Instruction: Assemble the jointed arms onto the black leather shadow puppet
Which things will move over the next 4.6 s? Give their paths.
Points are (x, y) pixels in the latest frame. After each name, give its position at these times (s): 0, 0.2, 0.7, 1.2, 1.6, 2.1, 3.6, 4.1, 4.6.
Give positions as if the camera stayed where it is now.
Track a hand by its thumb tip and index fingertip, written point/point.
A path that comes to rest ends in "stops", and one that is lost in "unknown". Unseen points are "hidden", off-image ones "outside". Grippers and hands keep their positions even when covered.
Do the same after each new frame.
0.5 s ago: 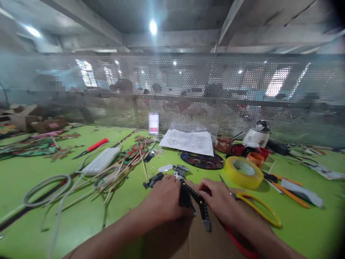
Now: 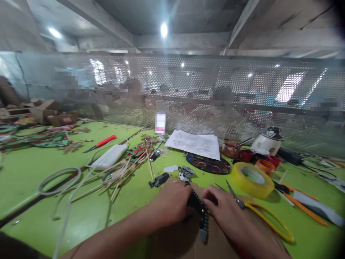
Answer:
black leather shadow puppet with jointed arms: (193, 199) (190, 203) (200, 216) stops
black striped puppet limb piece: hidden hidden hidden hidden (184, 165) (189, 180) (206, 193) stops
left hand: (194, 212)/(188, 202) (184, 185)/(182, 187) (170, 170)/(170, 174) (176, 166)/(175, 170) (181, 163)/(182, 158) (194, 176)/(199, 168) (207, 193)/(207, 185) (203, 190)/(205, 186) (205, 187)/(209, 189)
right hand: (205, 199)/(205, 204) (205, 199)/(205, 204) (208, 196)/(206, 200) (210, 190)/(209, 193) (211, 188)/(211, 190) (207, 189)/(210, 191) (210, 187)/(207, 189) (210, 188)/(208, 190) (210, 187)/(210, 189)

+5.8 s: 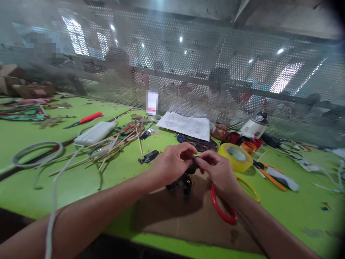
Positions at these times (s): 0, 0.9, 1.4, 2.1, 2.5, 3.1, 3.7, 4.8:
black leather shadow puppet with jointed arms: (181, 181) (181, 181) (181, 181) (176, 181) (181, 177) (186, 163) (189, 146) (178, 150)
black striped puppet limb piece: (192, 167) (193, 168) (194, 170) (192, 180) (193, 188) (195, 179) (197, 175) (198, 174)
left hand: (194, 162)/(195, 156) (200, 162)/(194, 161) (196, 161)/(193, 162) (180, 162)/(174, 167) (176, 184)/(176, 169) (180, 166)/(173, 151) (185, 165)/(181, 159) (182, 162)/(183, 160)
right hand: (195, 159)/(198, 163) (196, 157)/(196, 162) (196, 157)/(195, 163) (190, 169)/(193, 174) (190, 176)/(193, 182) (192, 167)/(193, 171) (191, 162)/(190, 166) (192, 161)/(192, 159)

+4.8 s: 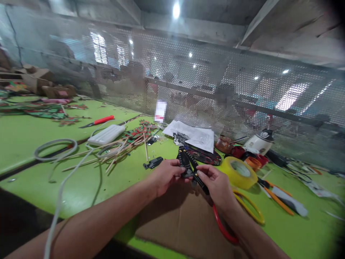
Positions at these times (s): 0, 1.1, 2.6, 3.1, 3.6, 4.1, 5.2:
black striped puppet limb piece: (202, 185) (193, 187) (189, 187) (190, 188) (192, 189) (191, 188) (191, 192)
left hand: (187, 170)/(188, 169) (188, 172)/(189, 170) (195, 177)/(189, 171) (192, 177)/(188, 173) (191, 174)/(189, 174) (189, 169)/(188, 170) (192, 178)/(188, 173)
right hand: (197, 171)/(196, 169) (192, 179)/(191, 172) (192, 179)/(189, 175) (190, 177)/(192, 179) (191, 180)/(193, 180) (191, 179)/(192, 181) (194, 180)/(192, 183)

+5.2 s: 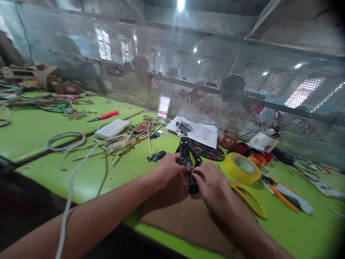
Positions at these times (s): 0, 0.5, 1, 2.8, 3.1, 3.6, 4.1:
black leather shadow puppet with jointed arms: (185, 151) (189, 153) (188, 152) (191, 147) (193, 146) (190, 148) (188, 147)
black striped puppet limb piece: (193, 184) (193, 191) (194, 186) (195, 176) stops
left hand: (194, 171)/(190, 166) (191, 177)/(189, 172) (193, 173)/(190, 168) (197, 164)/(195, 170) (196, 166)/(192, 171) stops
right hand: (196, 173)/(194, 176) (196, 178)/(195, 183) (202, 174)/(199, 174) (195, 170)/(194, 172) (196, 167)/(194, 169) (195, 169)/(193, 172) (197, 167)/(196, 170)

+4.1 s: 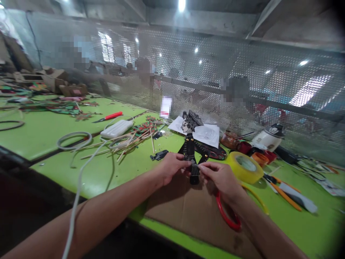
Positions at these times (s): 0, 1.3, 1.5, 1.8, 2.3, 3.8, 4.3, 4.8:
black leather shadow puppet with jointed arms: (190, 146) (195, 149) (196, 150) (197, 148) (196, 149) (200, 169) (202, 174) (188, 153)
black striped puppet limb piece: (195, 175) (190, 175) (189, 174) (193, 178) (195, 179) (193, 178) (198, 182) (202, 186)
left hand: (197, 164)/(192, 166) (199, 164)/(195, 168) (199, 164)/(195, 168) (198, 168)/(195, 170) (193, 167)/(190, 173) (192, 170)/(196, 173) (194, 174)/(196, 176) (201, 169)/(199, 172)

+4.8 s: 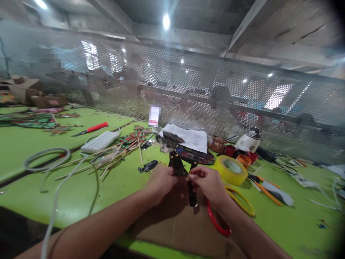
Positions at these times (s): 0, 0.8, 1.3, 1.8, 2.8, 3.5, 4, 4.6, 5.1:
black leather shadow puppet with jointed arms: (177, 163) (174, 162) (177, 164) (177, 166) (171, 165) (170, 164) (172, 165) (178, 175) (174, 163)
left hand: (190, 178)/(188, 181) (190, 177)/(187, 177) (187, 179)/(185, 181) (186, 182)/(183, 183) (187, 176)/(184, 176) (187, 175)/(186, 170) unknown
right hand: (189, 176)/(189, 175) (188, 177)/(188, 178) (189, 181)/(191, 183) (190, 181)/(191, 182) (189, 173)/(190, 176) (191, 172)/(191, 173) (191, 177)/(189, 181) stops

